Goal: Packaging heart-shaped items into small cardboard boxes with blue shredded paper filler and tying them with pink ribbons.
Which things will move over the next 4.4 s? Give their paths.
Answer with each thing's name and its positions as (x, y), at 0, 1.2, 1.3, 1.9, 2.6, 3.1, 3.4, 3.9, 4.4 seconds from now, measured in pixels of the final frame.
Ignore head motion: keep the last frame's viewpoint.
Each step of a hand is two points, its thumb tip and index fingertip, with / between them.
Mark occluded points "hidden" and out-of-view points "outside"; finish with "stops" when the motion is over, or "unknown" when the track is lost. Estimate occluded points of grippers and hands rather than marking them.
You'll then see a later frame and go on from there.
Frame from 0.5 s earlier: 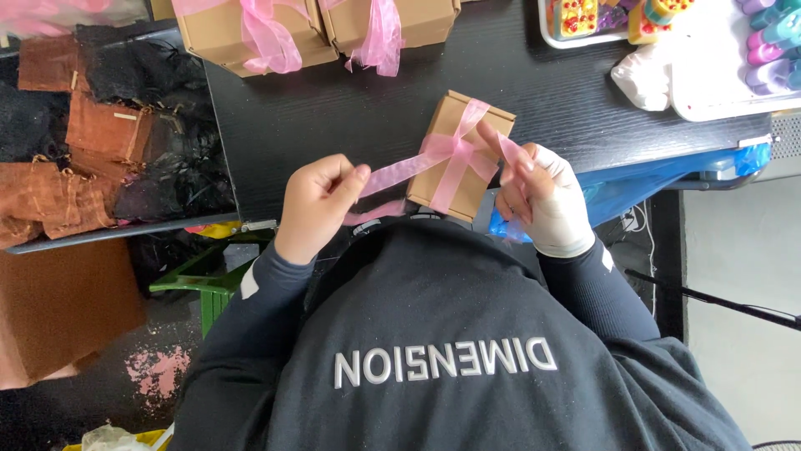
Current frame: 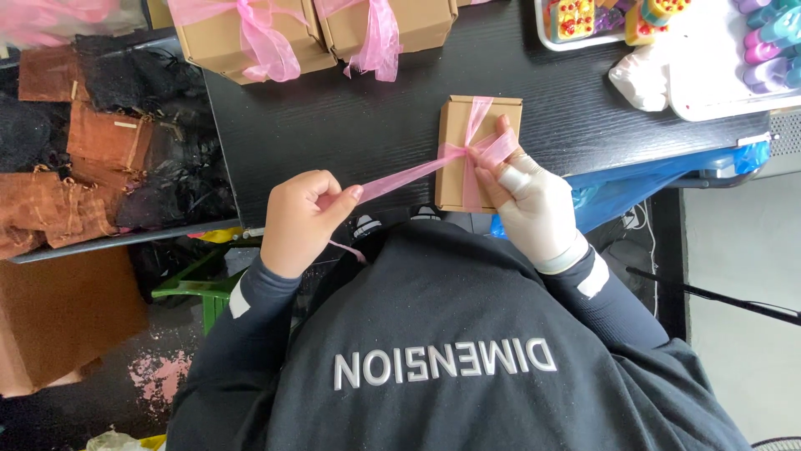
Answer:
small brown cardboard box: (478, 154) (448, 161) (449, 161) (451, 161) (452, 163) (460, 163) (461, 162) (459, 174) (458, 177)
sheer pink ribbon: (468, 152) (441, 162) (442, 162) (452, 157) (454, 165) (446, 161) (451, 162) (454, 174) (455, 164)
left hand: (360, 192)/(338, 207) (421, 208)/(414, 213) (417, 216)/(411, 218) (438, 171)/(457, 160) (443, 174)/(455, 165) (454, 164)/(448, 82) (448, 160)/(457, 158) (456, 177)/(464, 167) (461, 166)/(464, 148)
right hand: (481, 171)/(474, 151) (462, 169)/(457, 145) (462, 168)/(456, 143) (465, 166)/(461, 134) (488, 152)/(469, 138) (431, 197)/(437, 192) (449, 211)/(473, 216) (469, 170)/(490, 173) (458, 181)/(463, 145)

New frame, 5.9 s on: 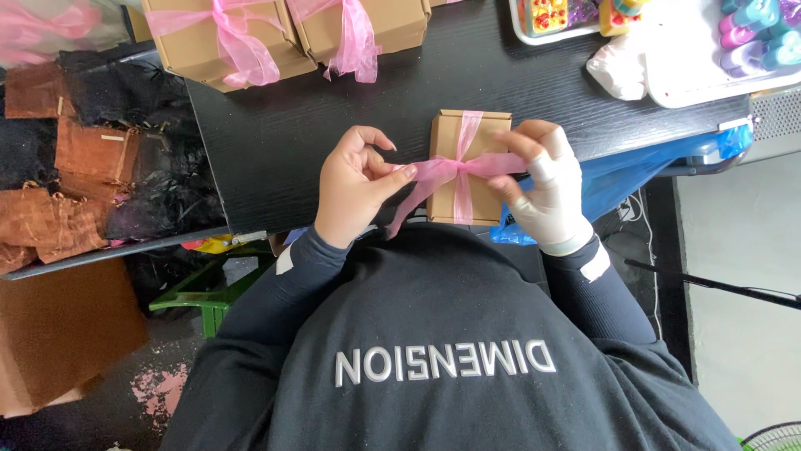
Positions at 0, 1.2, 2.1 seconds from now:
small brown cardboard box: (469, 168) (470, 162) (418, 150)
sheer pink ribbon: (459, 167) (461, 162) (415, 150)
left hand: (409, 167)/(390, 146) (407, 167)/(390, 147) (350, 209)/(347, 197)
right hand: (490, 167)/(503, 137) (569, 137)/(554, 135) (436, 202)/(417, 108)

